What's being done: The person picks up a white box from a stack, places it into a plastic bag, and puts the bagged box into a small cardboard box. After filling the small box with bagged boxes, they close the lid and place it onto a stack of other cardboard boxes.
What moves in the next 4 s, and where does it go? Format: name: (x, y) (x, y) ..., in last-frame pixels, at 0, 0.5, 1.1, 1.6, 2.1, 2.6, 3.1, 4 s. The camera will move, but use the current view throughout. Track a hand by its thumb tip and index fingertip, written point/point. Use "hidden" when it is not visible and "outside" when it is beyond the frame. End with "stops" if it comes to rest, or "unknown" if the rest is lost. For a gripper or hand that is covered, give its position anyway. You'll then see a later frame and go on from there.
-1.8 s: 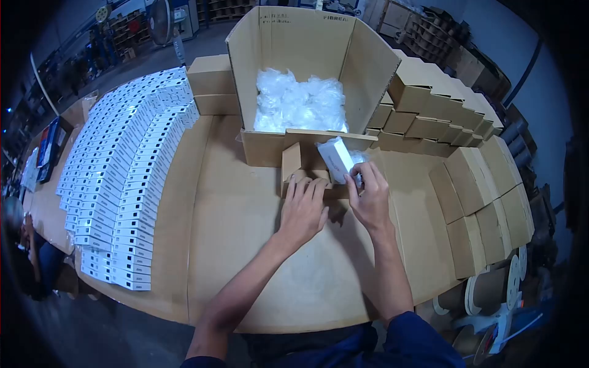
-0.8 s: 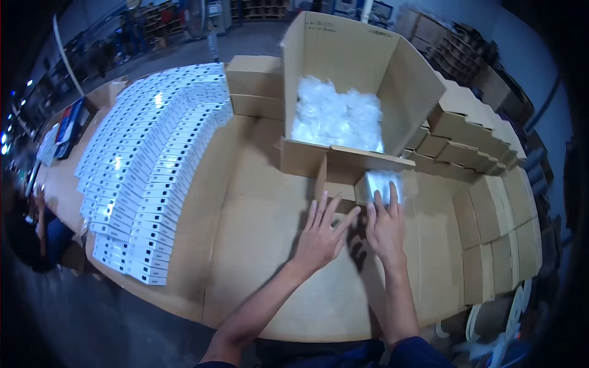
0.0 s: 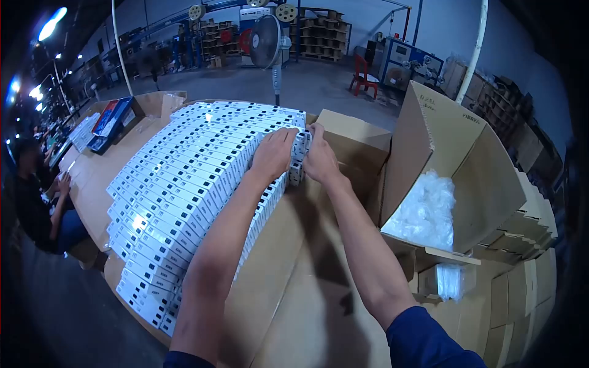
flat white box with logo: (298, 141) (291, 154) (448, 247) (478, 183) (465, 163) (478, 168) (472, 174) (438, 341)
clear plastic bag: hidden hidden hidden hidden (445, 185) (452, 184) (452, 176) (415, 361)
left hand: (286, 148)/(296, 130) (277, 161)/(282, 148) (417, 270)/(437, 256) (403, 170)/(404, 168) (451, 158)/(444, 153) (450, 159)/(430, 152) (447, 158)/(440, 161) (397, 354)/(401, 350)
right hand: (307, 151)/(312, 125) (315, 156)/(318, 123) (446, 256)/(438, 248) (473, 193)/(469, 186) (454, 176)/(456, 169) (469, 171)/(467, 175) (462, 176)/(456, 182) (422, 360)/(422, 356)

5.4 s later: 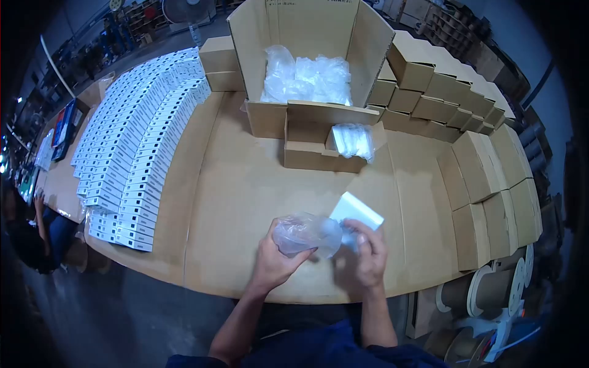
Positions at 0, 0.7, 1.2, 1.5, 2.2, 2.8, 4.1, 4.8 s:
flat white box with logo: (355, 219) (333, 212) (314, 224) (300, 223) (301, 230) (302, 231) (316, 206) (332, 133)
clear plastic bag: (308, 236) (309, 247) (307, 257) (301, 252) (300, 229) (300, 228) (310, 206) (330, 131)
left hand: (314, 248)/(298, 224) (311, 254)/(299, 230) (287, 237)/(298, 226) (276, 232)/(289, 225) (267, 221)/(285, 205) (280, 221)/(293, 222) (298, 215)/(297, 192) (306, 184)/(324, 158)
right hand: (349, 239)/(352, 224) (340, 212)/(357, 198) (322, 211)/(329, 204) (331, 223)/(324, 211) (318, 234)/(320, 210) (318, 224)/(312, 220) (332, 214)/(331, 207) (336, 145)/(341, 139)

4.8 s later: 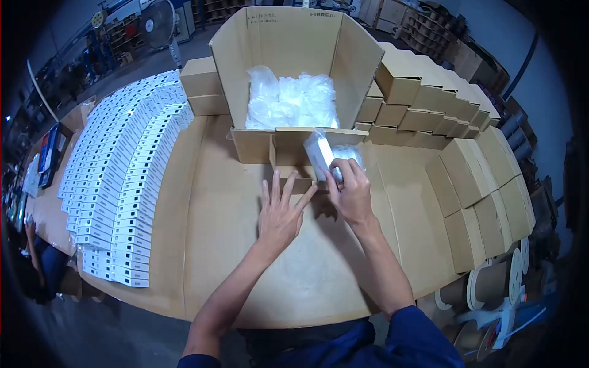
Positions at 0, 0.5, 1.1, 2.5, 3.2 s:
flat white box with logo: hidden hidden hidden (156, 114) (327, 68)
left hand: (300, 211)/(317, 185) (297, 214)/(315, 188) (234, 207)/(227, 182) (155, 132)/(151, 122) (263, 75)/(260, 69)
right hand: (328, 172)/(333, 166) (321, 170)/(326, 168) (308, 168)/(312, 145) (182, 120)/(187, 100) (323, 72)/(314, 68)

